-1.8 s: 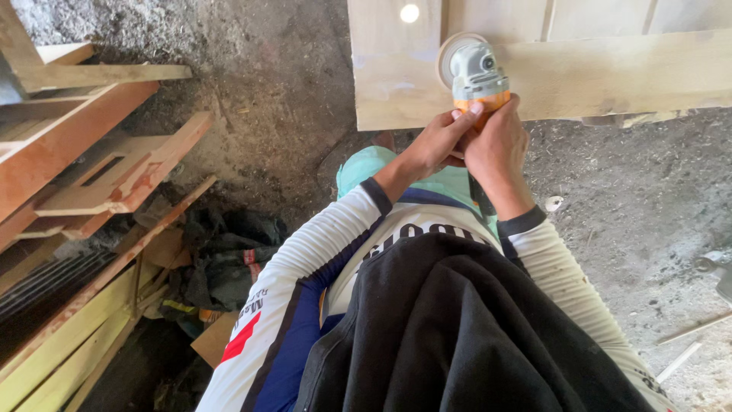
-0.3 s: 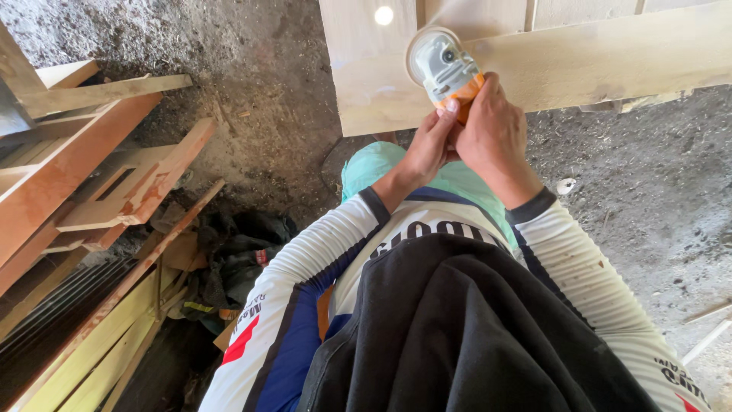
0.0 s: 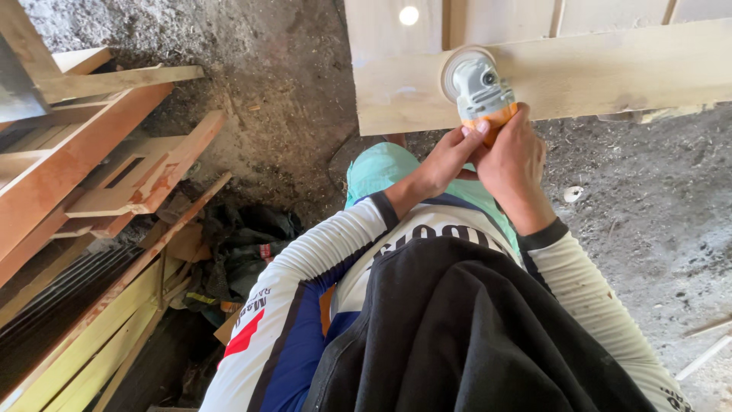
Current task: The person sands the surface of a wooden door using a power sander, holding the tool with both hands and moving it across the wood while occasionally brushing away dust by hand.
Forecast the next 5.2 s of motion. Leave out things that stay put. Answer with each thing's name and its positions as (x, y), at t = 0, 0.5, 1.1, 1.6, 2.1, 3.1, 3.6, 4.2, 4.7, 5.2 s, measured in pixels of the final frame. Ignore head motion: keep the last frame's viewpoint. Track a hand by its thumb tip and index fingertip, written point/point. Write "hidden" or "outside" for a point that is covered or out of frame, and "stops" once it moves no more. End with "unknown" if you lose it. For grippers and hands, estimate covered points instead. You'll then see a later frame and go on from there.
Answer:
orange and grey power sander: (488, 111) (398, 100) (413, 135) (405, 134) (401, 140) (601, 115) (406, 111) (469, 108) (566, 101) (710, 94)
left hand: (477, 123)/(490, 131) (393, 113)/(421, 115) (409, 148)/(429, 146) (395, 147)/(421, 147) (393, 150)/(424, 164) (606, 122)/(579, 136) (394, 120)/(421, 147) (458, 112)/(482, 140) (557, 109)/(571, 127) (719, 100)/(684, 114)
right hand: (461, 130)/(506, 113) (397, 118)/(421, 95) (404, 154)/(429, 119) (399, 159)/(423, 122) (403, 161)/(422, 136) (563, 127)/(603, 116) (403, 139)/(426, 114) (473, 130)/(495, 107) (569, 124)/(599, 100) (682, 110)/(718, 96)

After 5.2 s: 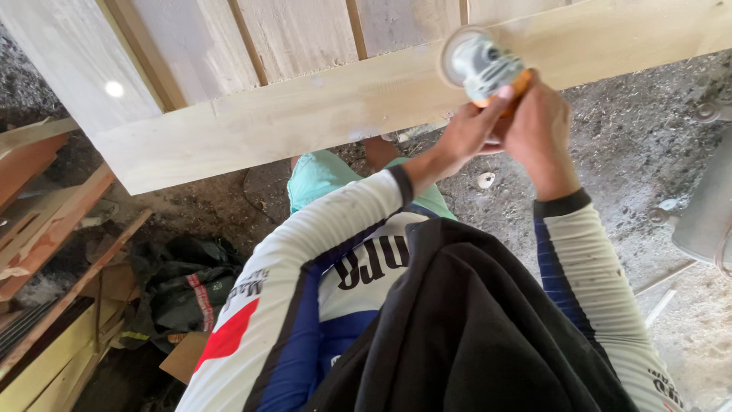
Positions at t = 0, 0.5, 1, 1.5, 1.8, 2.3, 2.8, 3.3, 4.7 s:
orange and grey power sander: (507, 85) (592, 80) (373, 110) (275, 132) (312, 117) (348, 132) (199, 139) (292, 154) (561, 97)
left hand: (502, 91)/(502, 103) (594, 87)/(558, 117) (370, 116)/(382, 130) (275, 139)/(306, 136) (312, 125)/(339, 120) (348, 140)/(361, 134) (199, 155)/(238, 143) (298, 170)/(329, 168) (565, 105)/(541, 120)
right hand: (487, 102)/(515, 86) (558, 86)/(579, 79) (359, 133)/(385, 116) (277, 146)/(286, 126) (315, 138)/(325, 116) (326, 149)/(353, 135) (210, 162)/(217, 136) (298, 175)/(300, 153) (529, 109)/(562, 101)

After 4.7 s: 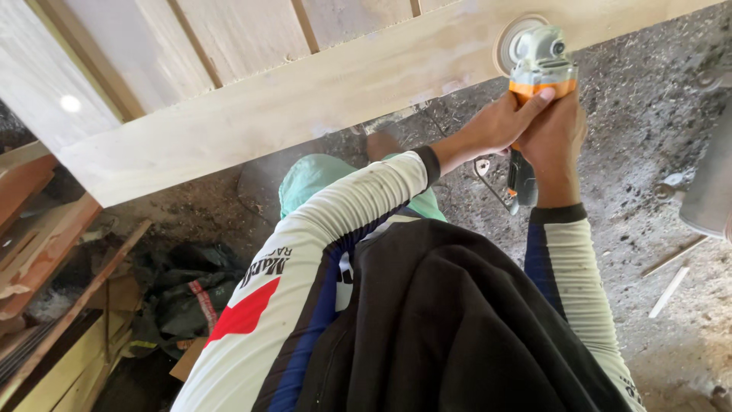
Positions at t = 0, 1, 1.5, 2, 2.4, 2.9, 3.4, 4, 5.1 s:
orange and grey power sander: (542, 84) (282, 138) (259, 164) (372, 147) (422, 131) (496, 99) (361, 90) (250, 147) (554, 56)
left hand: (546, 92)/(525, 108) (277, 141)/(315, 148) (256, 177)/(292, 162) (369, 158)/(398, 154) (419, 144)/(444, 146) (501, 103)/(492, 116) (355, 101)/(371, 127) (252, 168)/(296, 161) (556, 65)/(552, 70)
right hand: (510, 99)/(544, 88) (285, 160)/(293, 135) (265, 184)/(267, 159) (376, 169)/(382, 140) (421, 154)/(436, 129) (471, 110)/(482, 106) (349, 109)/(383, 100) (265, 162)/(272, 141) (550, 72)/(577, 52)

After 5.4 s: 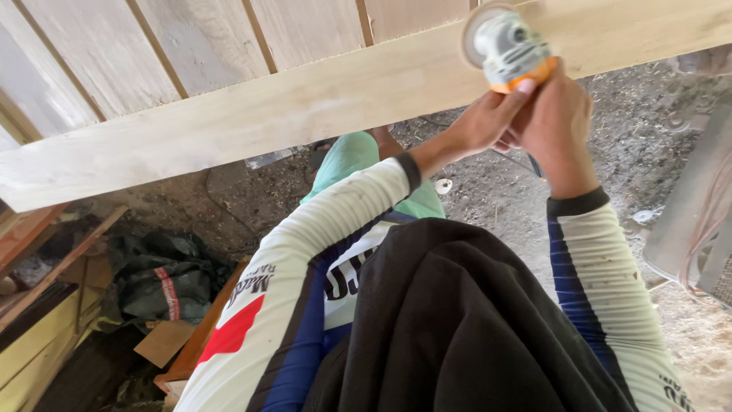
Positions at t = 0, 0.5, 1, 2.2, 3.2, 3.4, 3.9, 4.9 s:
orange and grey power sander: (523, 73) (528, 73) (248, 118) (488, 113) (302, 133) (268, 148) (395, 139) (673, 104)
left hand: (524, 85)/(526, 92) (528, 89)/(518, 109) (98, 151)/(91, 142) (247, 71)/(171, 75) (119, 129)/(69, 133) (97, 133)/(51, 139) (115, 126)/(62, 143) (433, 122)/(398, 72)
right hand: (510, 82)/(537, 76) (506, 86)/(524, 72) (262, 145)/(268, 115) (470, 137)/(498, 109) (312, 156)/(322, 126) (287, 167)/(286, 138) (397, 162)/(413, 130) (637, 122)/(668, 101)

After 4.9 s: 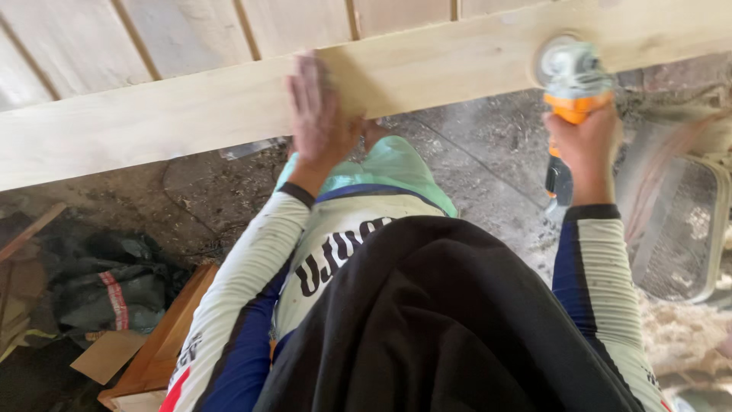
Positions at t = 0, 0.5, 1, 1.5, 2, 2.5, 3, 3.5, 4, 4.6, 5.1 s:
orange and grey power sander: (578, 98) (413, 102) (222, 138) (366, 115) (500, 100) (729, 78) (605, 66) (394, 96) (370, 138) (596, 128) (718, 60)
left hand: (366, 110)/(325, 57) (212, 116)/(152, 83) (48, 124)/outside (172, 80)/(113, 76) (337, 89)/(272, 58) (479, 112)/(484, 65) (383, 110)/(341, 62) (174, 104)/(102, 103) (143, 92)/(70, 114) (409, 105)/(355, 56) (475, 124)/(453, 67)
right hand: (549, 115)/(575, 96) (392, 124)/(421, 104) (247, 160)/(248, 132) (369, 139)/(385, 111) (484, 122)/(510, 100) (689, 90)/(717, 78) (575, 86)/(592, 73) (388, 121)/(409, 103) (372, 161)/(385, 134) (570, 144)/(594, 130) (687, 80)/(710, 71)

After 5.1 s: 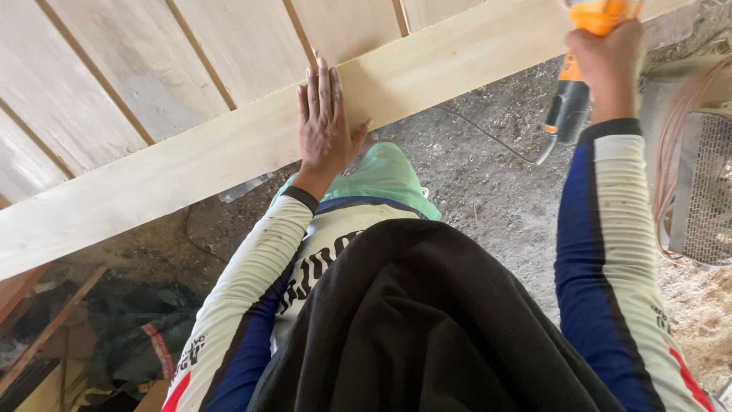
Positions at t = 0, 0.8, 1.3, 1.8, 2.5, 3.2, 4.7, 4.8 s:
orange and grey power sander: (599, 14) (275, 111) (100, 172) (234, 168) (486, 91) (316, 105) (193, 155) (200, 158)
left hand: (369, 121)/(327, 70) (91, 176)/(30, 189) (38, 235)/(1, 252) (83, 170)/(22, 179) (256, 155)/(211, 118) outside (16, 194)/outside (9, 192)/outside
right hand: (574, 39)/(597, 26) (275, 136)/(291, 111) (125, 190)/(117, 164) (244, 187)/(249, 161) (461, 117)/(475, 99) (303, 134)/(316, 124) (182, 176)/(202, 153) (186, 178)/(207, 157)

